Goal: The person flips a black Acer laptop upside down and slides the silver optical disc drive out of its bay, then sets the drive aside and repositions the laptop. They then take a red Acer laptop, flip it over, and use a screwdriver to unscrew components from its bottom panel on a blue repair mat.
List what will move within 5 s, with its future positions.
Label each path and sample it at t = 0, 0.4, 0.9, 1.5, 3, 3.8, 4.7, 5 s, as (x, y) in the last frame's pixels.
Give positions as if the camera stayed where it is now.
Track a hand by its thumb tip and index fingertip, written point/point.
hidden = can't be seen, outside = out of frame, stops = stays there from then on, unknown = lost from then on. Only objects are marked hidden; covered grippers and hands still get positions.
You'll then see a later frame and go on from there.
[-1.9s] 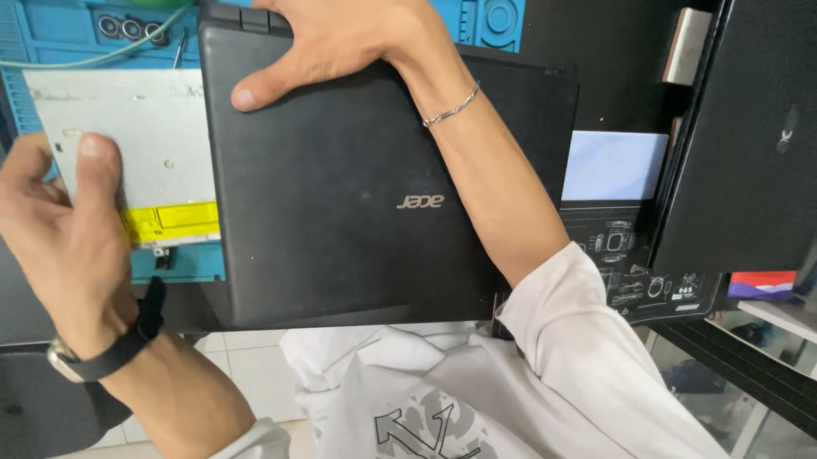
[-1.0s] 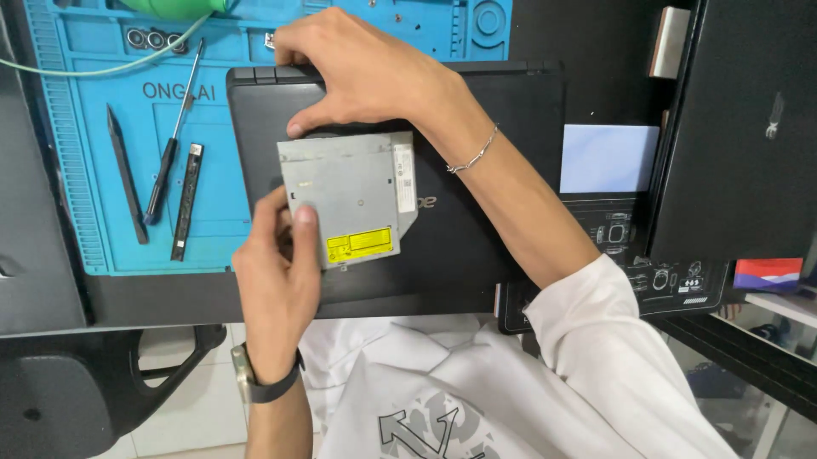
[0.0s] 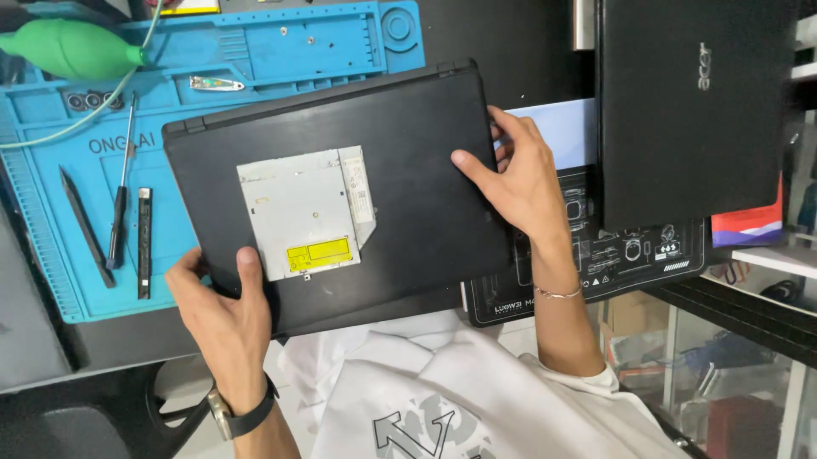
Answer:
silver optical disc drive: (306, 212) (320, 206) (363, 153) (365, 113) (382, 115) (395, 101) hidden hidden
smooth black Acer laptop: (347, 201) (357, 190) (394, 158) (380, 137) (382, 135) (369, 118) hidden hidden
textured black Acer laptop: (696, 96) (696, 96) (696, 96) (696, 96) (707, 120) (543, 143) (347, 128) (338, 127)
left hand: (250, 250)/(203, 249) (284, 247)/(198, 239) (161, 202)/(197, 166) (304, 202)/(290, 177) (297, 166)/(288, 187) (516, 229)/(445, 135) (308, 237)/(268, 198) (302, 226)/(260, 192)
right hand: (458, 155)/(494, 107) (480, 147)/(492, 112) (524, 172)/(526, 146) (528, 206)/(546, 167) (706, 202)/(694, 189) (563, 296)/(566, 254) (448, 298)/(437, 276) (705, 126)/(723, 124)

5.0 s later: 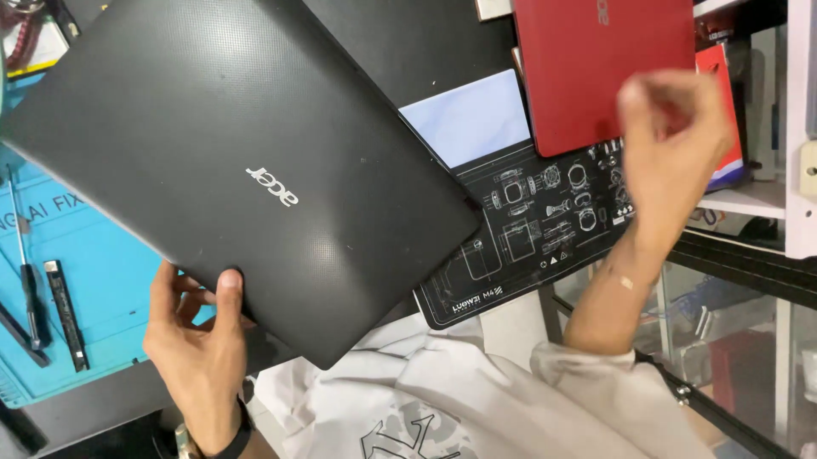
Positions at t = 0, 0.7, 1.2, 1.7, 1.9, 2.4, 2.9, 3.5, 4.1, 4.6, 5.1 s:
textured black Acer laptop: (249, 166) (258, 166) (261, 180) (217, 214) (217, 214) (217, 214) (313, 69) (319, 74) (497, 86) (486, 232) (674, 172)
red Acer laptop: (600, 64) (588, 65) (587, 56) (589, 101) (476, 133) (266, 201) (258, 200) (252, 202) (329, 158) (515, 80) (505, 87)
left hand: (233, 275)/(184, 248) (234, 265)/(187, 248) (231, 269)/(182, 249) (273, 316)/(265, 277) (282, 318)/(277, 236) (221, 275)/(208, 296) (208, 279)/(187, 261) (203, 302)/(180, 261) (330, 267)/(221, 211) (492, 127)/(425, 60) (469, 127)/(433, 68)
right hand: (631, 87)/(649, 82) (615, 87)/(674, 93) (636, 92)/(643, 71) (689, 183)/(684, 150) (572, 197)/(570, 139) (366, 196)/(408, 198) (375, 148)/(402, 113) (351, 149)/(395, 123) (476, 158)/(492, 107) (643, 72)/(623, 88) (651, 67)/(640, 78)

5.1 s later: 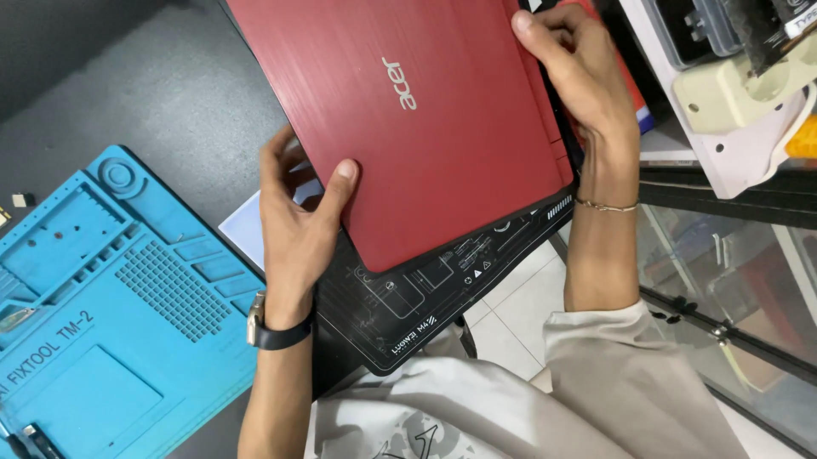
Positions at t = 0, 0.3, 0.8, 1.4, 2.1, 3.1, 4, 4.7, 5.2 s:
smooth black Acer laptop: hidden hidden hidden (271, 63) (326, 81) (364, 134) stops
textured black Acer laptop: (568, 140) (562, 74) (438, 84) (300, 96) (356, 118) (407, 175) stops
red Acer laptop: (402, 96) (418, 88) (422, 84) (417, 90) (450, 60) (468, 95) stops
white sheet of paper: (246, 227) (246, 227) (246, 227) (246, 227) (246, 227) (246, 227) (332, 195) (327, 184) (325, 174)
black printed mat: (434, 280) (434, 280) (434, 280) (434, 280) (434, 280) (475, 249) (469, 235) (469, 231) (462, 232)
left hand: (351, 169)/(298, 124) (350, 171)/(293, 120) (407, 245)/(349, 200) (421, 254)/(356, 205) (440, 252)/(385, 184) (397, 283)/(334, 225) (356, 251)/(309, 213) (287, 205)/(267, 187) (277, 182)/(268, 174)
right hand: (524, 28)/(531, 34) (510, 103)/(546, 36) (580, 127)/(588, 101) (556, 154)/(576, 125) (596, 110)/(601, 92) (557, 162)/(615, 126) (469, 266)/(478, 233) (449, 311)/(409, 299) (433, 314)/(393, 301)

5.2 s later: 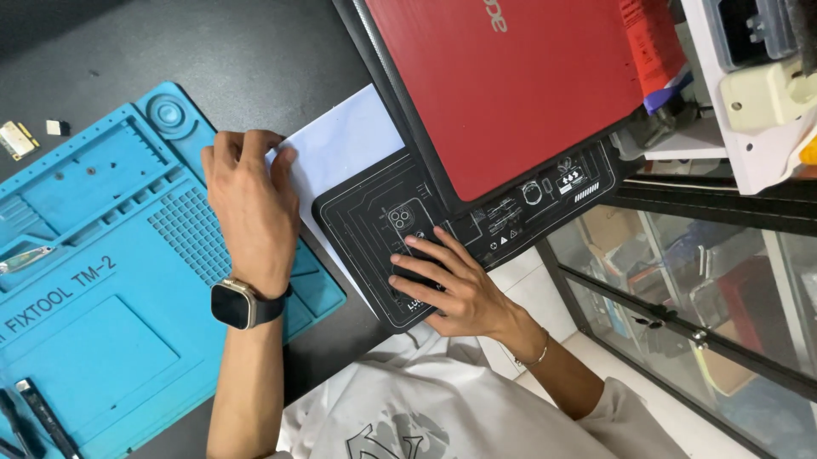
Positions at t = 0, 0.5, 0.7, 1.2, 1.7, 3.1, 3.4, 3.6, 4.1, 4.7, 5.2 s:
red Acer laptop: (500, 64) (500, 64) (500, 64) (470, 53) (464, 65) (436, 188) (160, 319) (140, 322) (166, 300) (201, 284) (196, 288)
white sheet of paper: (338, 147) (297, 171) stops
black printed mat: (466, 219) (449, 220) stops
left hand: (287, 152)/(278, 143) (345, 151)/(326, 126) (414, 162)/(370, 109) (420, 163)/(389, 118) (416, 161)/(381, 141) (300, 317)/(279, 247) outside/(73, 344) (64, 404)/(94, 359) (220, 376)/(121, 373) (261, 421)/(137, 370) (266, 416)/(166, 374)
right hand: (432, 299)/(394, 283) (523, 203)/(525, 201) (562, 90)/(627, 42) (549, 86)/(609, 38) (527, 125)/(576, 92) (529, 167)/(530, 151) (270, 165)/(286, 138) unknown

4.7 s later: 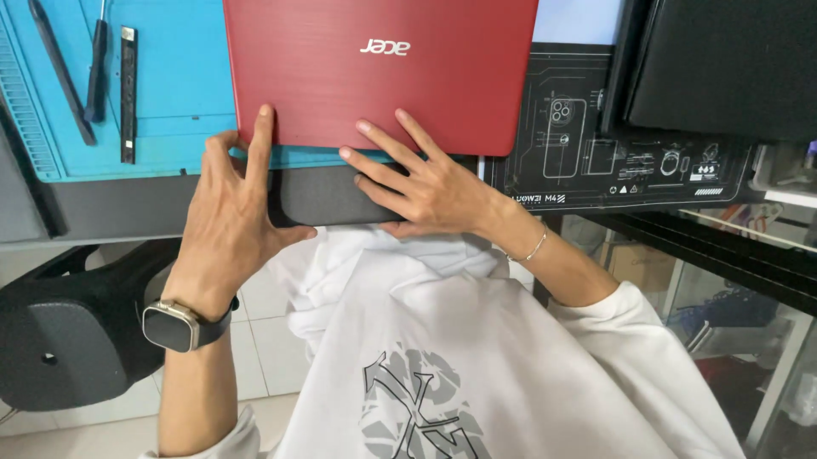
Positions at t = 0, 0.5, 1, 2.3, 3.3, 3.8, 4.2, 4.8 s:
red Acer laptop: (380, 57) (379, 55) (367, 43) (363, 22) (397, 38) (284, 85) (195, 122) (325, 67)
left hand: (309, 242)/(255, 104) (315, 241)/(273, 130) (330, 190)/(240, 98) (354, 157)/(329, 55) outside unknown
right hand: (391, 235)/(367, 182) (379, 231)/(367, 182) (393, 36)/outside outside outside (480, 52)/(383, 57) outside outside

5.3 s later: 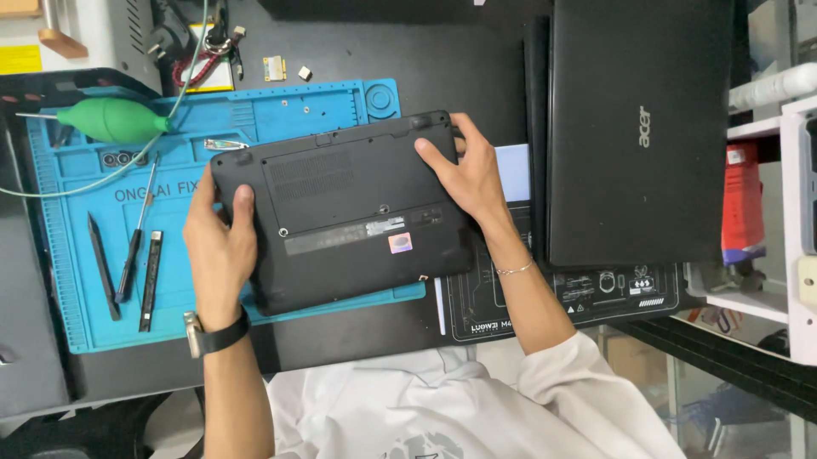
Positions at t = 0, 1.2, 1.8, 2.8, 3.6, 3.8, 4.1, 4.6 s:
dark-handled screwdriver: (138, 233) (138, 233) (138, 233) (97, 221) (234, 180) (255, 160) (262, 157) (263, 158)
left hand: (243, 189)/(214, 163) (296, 136)/(290, 137) (290, 132)/(294, 132) (83, 246)/(75, 251) (218, 191)/(214, 189) (210, 171)/(219, 169) (233, 149)/(230, 149) (242, 156)/(238, 131)
right hand: (417, 145)/(431, 123) (406, 219)/(403, 144) (344, 189)/(358, 125) (347, 185)/(360, 125) (351, 192)/(362, 135) stops

